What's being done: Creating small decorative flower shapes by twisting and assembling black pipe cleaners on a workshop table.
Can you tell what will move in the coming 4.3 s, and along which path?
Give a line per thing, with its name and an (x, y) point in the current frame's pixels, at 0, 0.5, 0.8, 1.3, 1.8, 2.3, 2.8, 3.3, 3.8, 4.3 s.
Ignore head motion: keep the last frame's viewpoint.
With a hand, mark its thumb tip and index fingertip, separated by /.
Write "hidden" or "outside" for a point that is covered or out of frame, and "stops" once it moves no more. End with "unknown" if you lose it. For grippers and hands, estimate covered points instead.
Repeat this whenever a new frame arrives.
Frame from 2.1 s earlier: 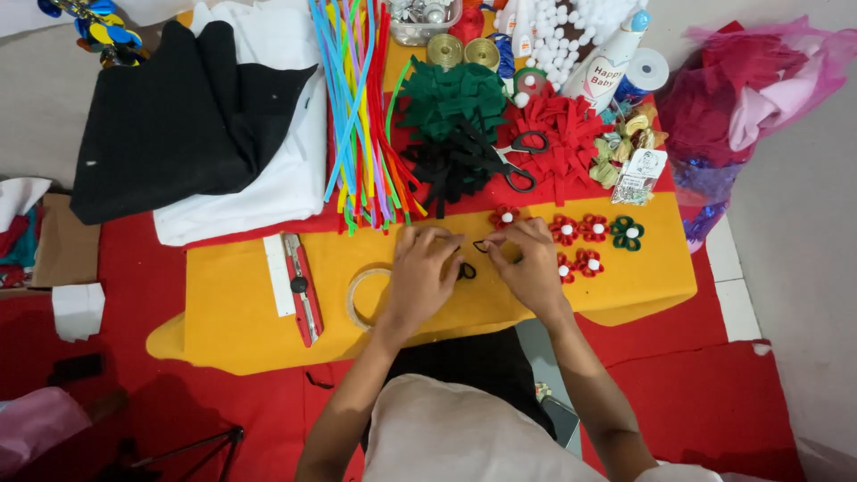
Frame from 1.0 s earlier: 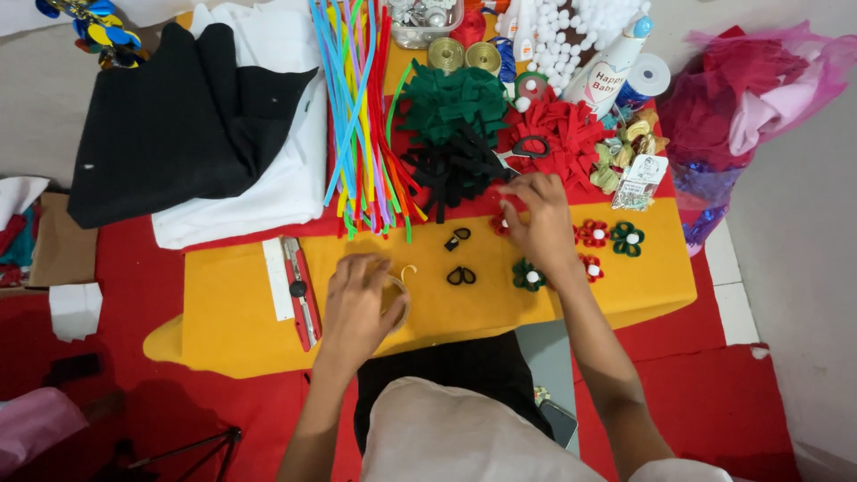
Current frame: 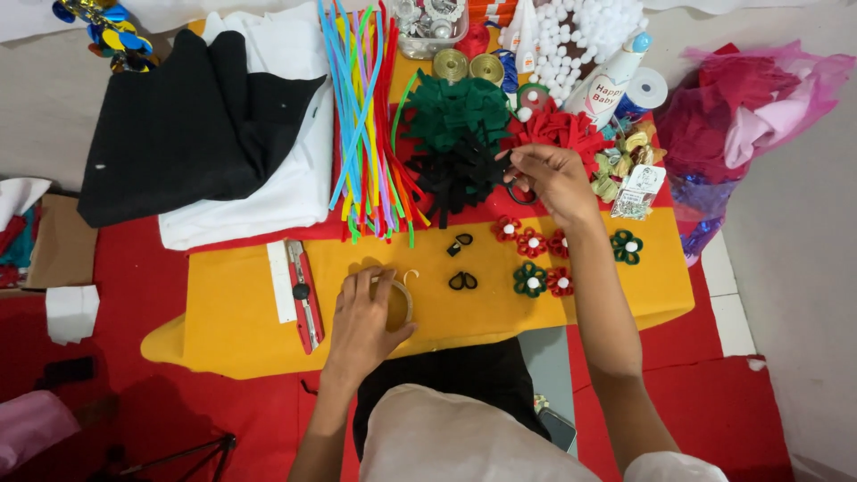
roll of yellow tape: (386, 305) (379, 310) (379, 310) (379, 310) (379, 310) (379, 310) (379, 310) (379, 310) (394, 304) (434, 309)
black fuzzy strip petal: (509, 163) (475, 233) (480, 241) (482, 244) (479, 244) (473, 281) (466, 268) (474, 215) (470, 228) (470, 228)
left hand: (410, 328)/(392, 273) (470, 260)/(460, 226) (461, 254)/(457, 242) (461, 261)/(458, 250) (451, 260)/(451, 247) (465, 265)/(471, 270) (466, 258)/(457, 242) (414, 279)/(391, 254) (417, 334)/(395, 267) (448, 343)/(420, 270)
right hand: (517, 159)/(511, 154) (501, 225)/(499, 211) (502, 238)/(504, 227) (509, 235)/(509, 229) (507, 235)/(507, 226) (481, 268)/(480, 261) (471, 262)/(469, 252) (487, 214)/(491, 210) (493, 200)/(486, 196) (523, 193)/(530, 155)

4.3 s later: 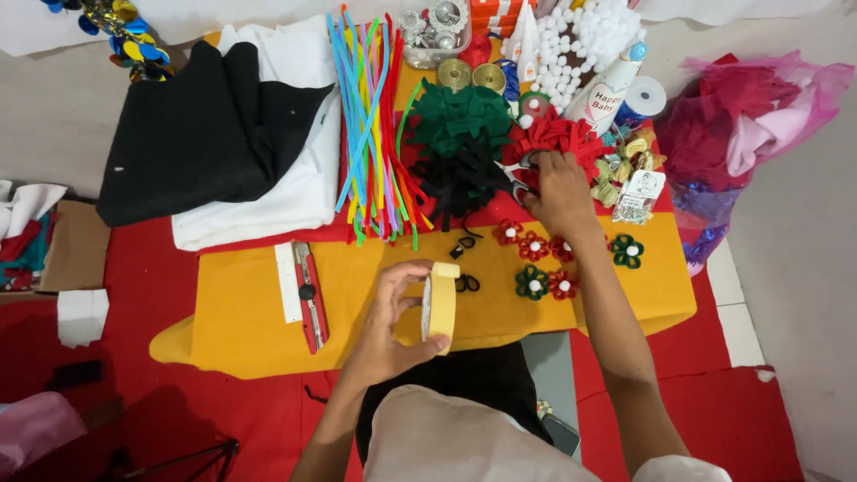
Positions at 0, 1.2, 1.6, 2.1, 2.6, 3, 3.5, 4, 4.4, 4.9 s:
black-handled scissors: (517, 175) (516, 263) (525, 268) (545, 268) (568, 261) (552, 256) (543, 286) (514, 174) stops
roll of yellow tape: (439, 307) (445, 305) (463, 311) (479, 312) (483, 310) (414, 302) (404, 302) stops
small piece of yellow tape: hidden hidden hidden hidden (497, 252) (488, 246) (479, 266) (453, 239) (463, 244) (533, 199)
left hand: (453, 341)/(425, 270) (467, 357)/(447, 254) (480, 366)/(461, 248) (489, 368)/(458, 227) (489, 368)/(450, 220) (454, 294)/(441, 243) (472, 270)/(475, 269) (438, 253)/(445, 241) (445, 254)/(456, 247) (456, 275)/(459, 265)
right hand: (527, 199)/(533, 162) (549, 297)/(533, 244) (547, 299)/(527, 244) (566, 299)/(554, 252) (580, 280)/(572, 249) (564, 273)/(555, 240) (554, 297)/(542, 273) (524, 188)/(527, 170) (471, 242)/(470, 232) (541, 196)/(541, 195)

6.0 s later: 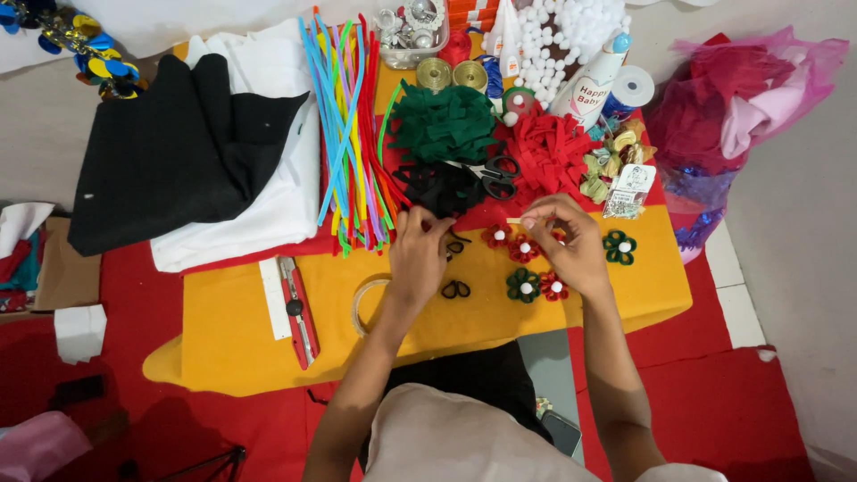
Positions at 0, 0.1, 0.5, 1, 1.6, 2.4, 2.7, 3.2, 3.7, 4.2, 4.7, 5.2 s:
black fuzzy strip petal: (458, 236) (458, 234) (452, 224) (456, 254) (455, 262) (454, 267) (453, 268) (458, 274) (450, 275) (454, 275) (457, 276) (463, 267)
small piece of yellow tape: (517, 221) (518, 221) (523, 216) (494, 218) (493, 229) (467, 271) (470, 280) (464, 278) (462, 270) (468, 271) hidden hidden
left hand: (443, 236)/(452, 225) (448, 234)/(456, 230) (453, 228)/(457, 221) (456, 270)/(455, 260) (472, 281)/(455, 236) (458, 275)/(449, 262) (458, 275)/(449, 265) (464, 278)/(456, 267) (471, 283)/(458, 260) (471, 279)/(461, 264) (471, 279)/(455, 255) (452, 281)/(444, 258)
right hand: (522, 223)/(522, 218) (522, 223)/(523, 217) (529, 226)/(531, 216) (465, 273)/(506, 219) (468, 261)/(505, 224) (470, 269)/(472, 264) (473, 278)/(474, 271) (467, 268)/(471, 263) (465, 261)/(473, 257) (468, 260)/(472, 250) (472, 271)/(474, 263) (487, 252)/(480, 251)

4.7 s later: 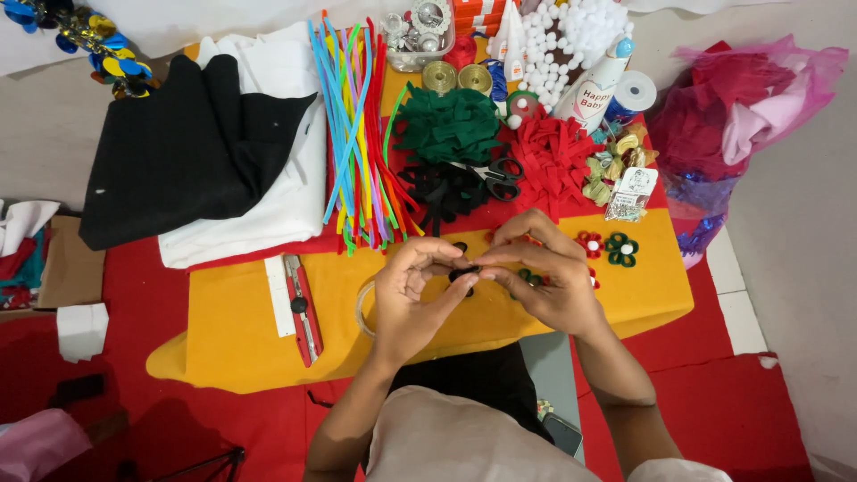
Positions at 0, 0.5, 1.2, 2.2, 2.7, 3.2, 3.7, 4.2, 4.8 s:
black-handled scissors: (491, 175) (491, 175) (491, 175) (491, 175) (491, 175) (491, 175) (491, 175) (493, 171) (534, 180)
black fuzzy strip petal: (463, 273) (470, 264) (455, 259) (443, 262) (446, 269) (468, 249) (450, 246) (443, 250) (437, 250)
left hand: (476, 277)/(461, 253) (457, 278)/(450, 256) (462, 274)/(432, 243) (451, 275)/(433, 236) (449, 274)/(451, 258) (458, 257)/(460, 251) (441, 249)/(439, 243) (425, 249)/(427, 227) (423, 251)/(427, 231)
right hand: (477, 268)/(480, 261) (492, 250)/(485, 249) (467, 263)/(469, 261) (456, 271)/(453, 263) (461, 268)/(454, 264) (480, 253)/(482, 255) (512, 178)/(504, 164) (505, 184)/(510, 163) (545, 202)/(553, 174)

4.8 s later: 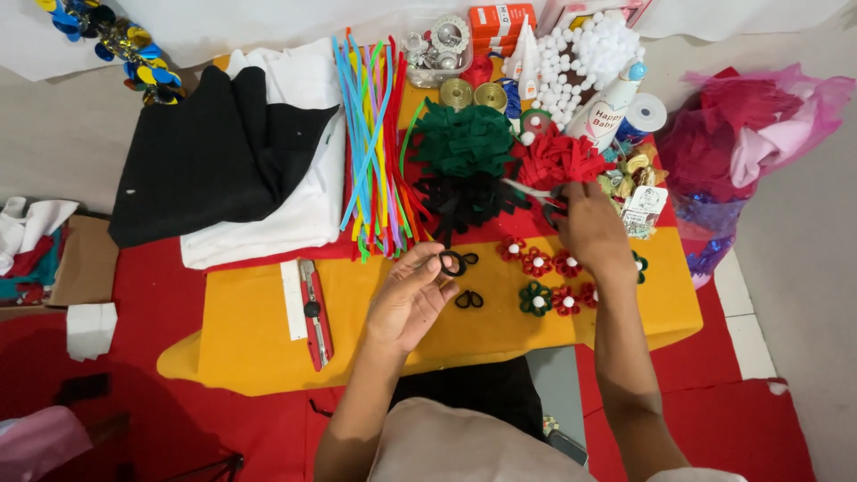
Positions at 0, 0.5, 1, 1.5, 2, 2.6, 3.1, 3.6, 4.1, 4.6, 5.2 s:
black-handled scissors: (546, 199) (517, 267) (518, 274) (527, 275) (509, 190) stops
black fuzzy strip petal: (451, 264) (467, 271) (475, 282) (476, 286) (477, 282) (476, 278) (490, 265) (491, 291) stops
left hand: (438, 264)/(442, 245) (453, 271)/(455, 253) (460, 278)/(462, 263) (461, 281)/(467, 265) (459, 276)/(470, 261) (461, 272)/(466, 263) (461, 262)/(467, 244) (461, 309)/(468, 281) (461, 307)/(472, 285) (468, 306)/(478, 280) (460, 311)/(469, 282)
right hand: (555, 222)/(563, 195) (529, 301)/(531, 248) (533, 297)/(538, 261) (536, 291)/(542, 263) (526, 204)/(529, 179) (505, 254)/(499, 247) (488, 274)/(490, 254) (494, 294)/(491, 283) (489, 298)/(485, 286) (496, 298)/(486, 289) (502, 291)/(487, 281)

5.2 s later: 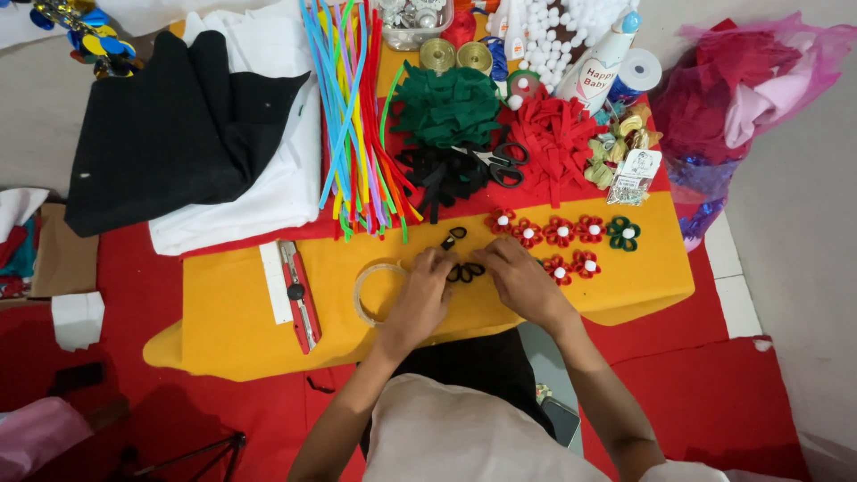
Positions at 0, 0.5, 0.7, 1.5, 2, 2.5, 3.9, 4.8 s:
left hand: (449, 289)/(457, 259) (448, 284)/(463, 260) (451, 283)/(461, 261) (449, 286)/(463, 260) (449, 279)/(463, 263) (450, 285)/(461, 262) (410, 332)/(386, 258) (409, 328)/(389, 263)
right hand: (492, 267)/(475, 258) (483, 269)/(475, 272) (479, 282)/(475, 269) (477, 285)/(470, 265) (484, 272)/(473, 265) (477, 282)/(471, 267) (459, 242)/(456, 226) (448, 176)/(436, 163)

